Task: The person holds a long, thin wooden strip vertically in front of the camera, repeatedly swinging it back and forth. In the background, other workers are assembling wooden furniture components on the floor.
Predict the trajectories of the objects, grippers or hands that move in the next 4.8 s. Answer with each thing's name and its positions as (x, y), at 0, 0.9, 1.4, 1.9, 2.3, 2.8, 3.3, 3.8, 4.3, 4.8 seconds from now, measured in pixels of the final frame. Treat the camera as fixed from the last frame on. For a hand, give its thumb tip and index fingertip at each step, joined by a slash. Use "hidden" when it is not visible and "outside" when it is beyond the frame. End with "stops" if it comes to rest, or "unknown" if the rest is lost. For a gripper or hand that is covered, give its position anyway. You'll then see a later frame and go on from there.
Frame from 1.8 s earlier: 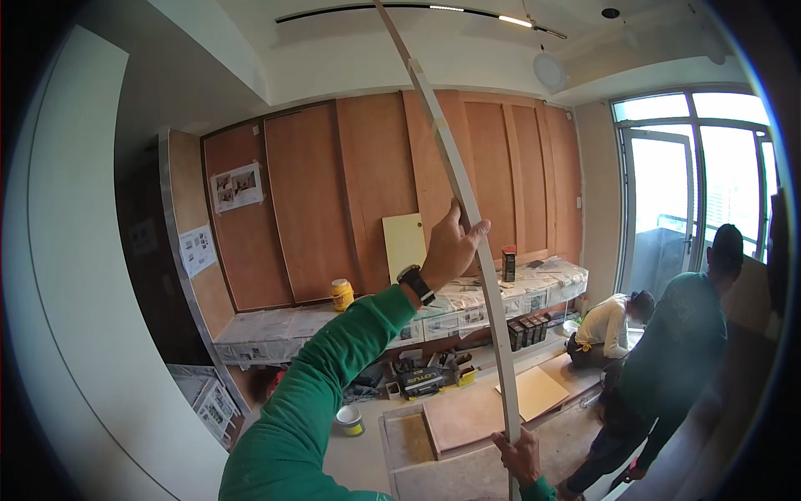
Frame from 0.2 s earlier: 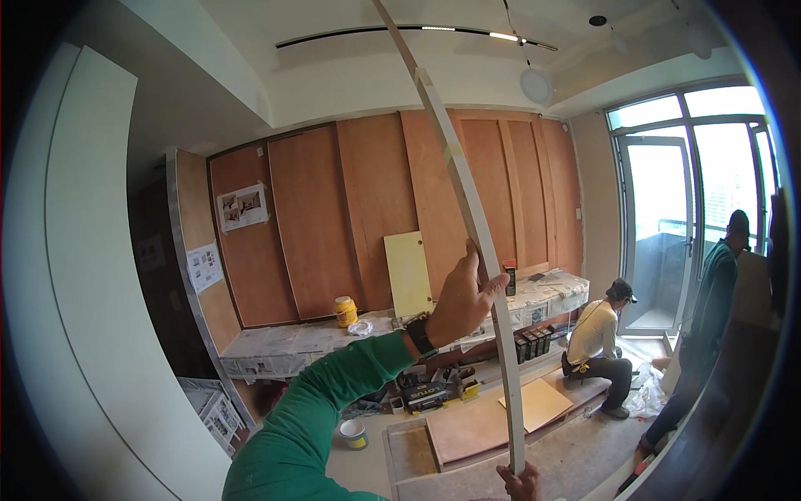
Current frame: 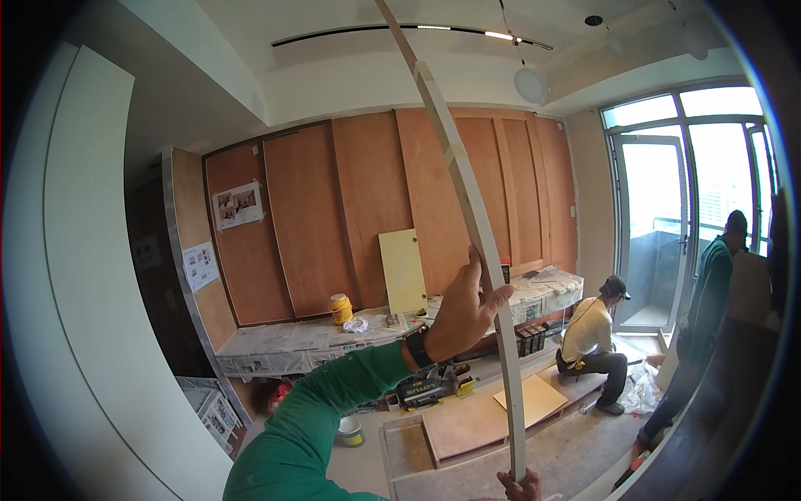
long wooden pole with paint roller: (497, 286) (447, 342) (426, 390) (431, 484) outside outside outside (388, 495) (384, 492) (380, 489)
left hand: (512, 290)/(475, 244) (440, 288)/(440, 294) (405, 327)/(406, 329) (405, 431)/(404, 425) outside/(411, 500) outside (394, 492)/(393, 498) (387, 477)/(388, 487) (383, 474)/(384, 484) (382, 470)/(382, 480)
right hand: (500, 476)/(503, 477) outside outside outside outside unknown

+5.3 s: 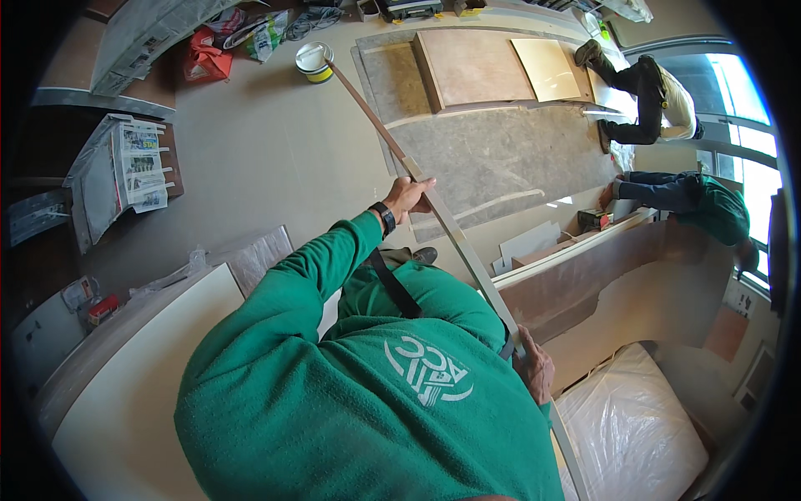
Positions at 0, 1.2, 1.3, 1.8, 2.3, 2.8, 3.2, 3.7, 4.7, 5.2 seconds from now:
long wooden pole with paint roller: (449, 225) (455, 235) (451, 231) (456, 244) (465, 260) (469, 268) (460, 266) (456, 282) (469, 259) (526, 290)
left hand: (434, 180)/(428, 188) (437, 187)/(430, 197) (435, 183)/(427, 192) (439, 199)/(435, 205) (435, 207)/(436, 203) (441, 207)/(440, 208) (432, 195)/(429, 201) (434, 214)/(422, 215) (457, 225)/(452, 227) (525, 268)/(522, 257)
right hand: (510, 353)/(521, 327) (512, 359)/(525, 335) (510, 354)/(522, 330) (514, 369)/(525, 345) (513, 370)/(525, 350) (514, 371)/(521, 354) (506, 365)/(508, 350) (495, 372)/(494, 369) (513, 345)/(516, 339) (555, 325)/(552, 315)

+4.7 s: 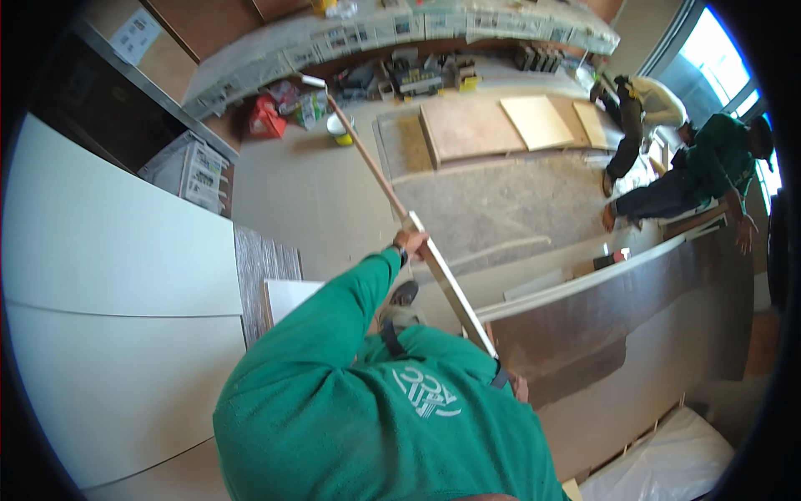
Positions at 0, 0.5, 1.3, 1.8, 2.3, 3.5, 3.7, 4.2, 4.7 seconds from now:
long wooden pole with paint roller: (441, 271) (474, 264) (626, 148) (674, 68) (708, 53) hidden hidden (667, 15) (676, 43)
left hand: (426, 236)/(425, 242) (459, 229)/(459, 225) (694, 67)/(673, 59) unknown
right hand: (502, 382)/(507, 378) (535, 329)/(534, 323) (541, 344)/(542, 335) (547, 317)/(552, 309) (588, 293)/(591, 286) (584, 109)/(590, 121) (592, 133)/(597, 144) (583, 245)/(586, 237) (574, 268)/(581, 259)

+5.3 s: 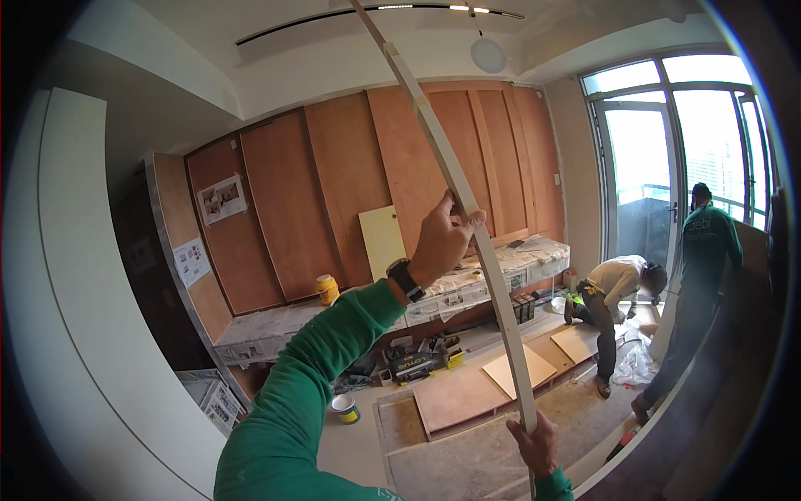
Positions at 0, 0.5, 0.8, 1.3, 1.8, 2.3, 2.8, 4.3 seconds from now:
long wooden pole with paint roller: (477, 225) (452, 184) (453, 184) (480, 219) (512, 257) (475, 213) (455, 183) (500, 252)
left hand: (480, 213)/(472, 198) (451, 168)/(450, 172) (449, 164)/(448, 168) (485, 208)/(472, 196) (529, 273)/(497, 224) (476, 201)/(465, 187) (454, 167)/(451, 169) (509, 265)/(484, 221)
right hand: (509, 422)/(522, 424) (497, 350)/(509, 354) (497, 342)/(506, 347) (514, 411)/(526, 412) (526, 465)/(532, 459) (510, 408)/(523, 411) (500, 347)/(511, 350) (521, 467)/(531, 461)

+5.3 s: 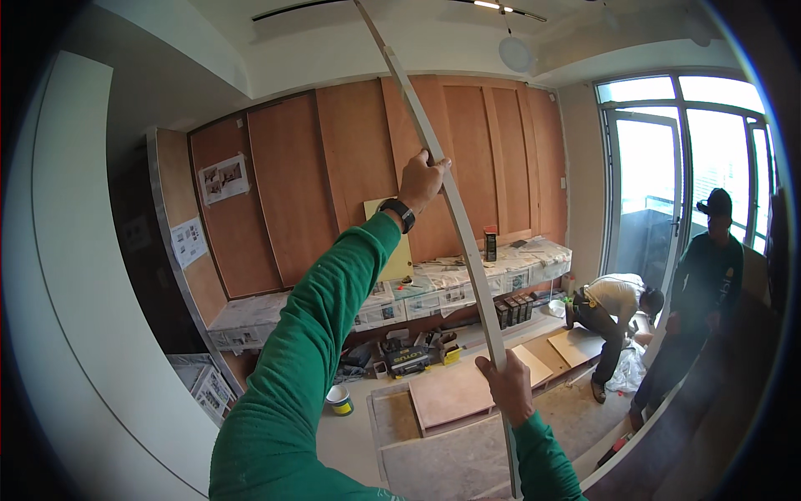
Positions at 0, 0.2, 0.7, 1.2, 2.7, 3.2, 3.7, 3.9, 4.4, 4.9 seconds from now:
long wooden pole with paint roller: (447, 179) (458, 195) (492, 261) (464, 238) (438, 219) (461, 272) (445, 264) (445, 261) (436, 250) (404, 204)
left hand: (448, 162)/(443, 167) (460, 180)/(451, 180) (514, 280)/(462, 214) (476, 236)/(439, 184) (446, 212)/(413, 177) (477, 296)/(435, 233) (465, 281)/(425, 224) (461, 277)/(422, 223) (448, 250)/(414, 208) (409, 190)/(385, 168)
right hand: (477, 363)/(491, 365) (482, 398)/(498, 398) (492, 476)/(505, 471) (479, 460)/(493, 457) (457, 435)/(475, 434) (468, 475)/(466, 473) (466, 466)/(460, 464) (455, 466)/(466, 461) (452, 447)/(468, 445) (430, 390)/(448, 393)

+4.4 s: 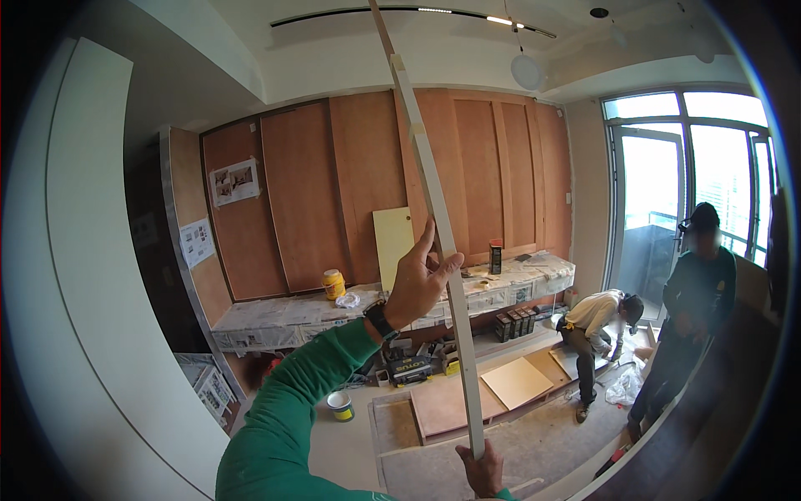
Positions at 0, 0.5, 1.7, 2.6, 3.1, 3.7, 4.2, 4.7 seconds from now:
long wooden pole with paint roller: (449, 259) (419, 215) (429, 247) (503, 244) (486, 201) (477, 191) (514, 226) (550, 273)
left hand: (461, 260)/(430, 219) (424, 202)/(401, 180) (440, 245)/(410, 209) (514, 244)/(484, 203) (487, 186)/(467, 166) (477, 175)/(462, 162) (522, 219)/(493, 187) (566, 276)/(533, 231)
right hand: (456, 449)/(472, 449) (438, 393)/(455, 397) (440, 447)/(458, 447) (508, 448)/(520, 451) (507, 380)/(520, 384) (502, 355)/(513, 357) (521, 419)/(533, 417) (529, 484)/(537, 480)

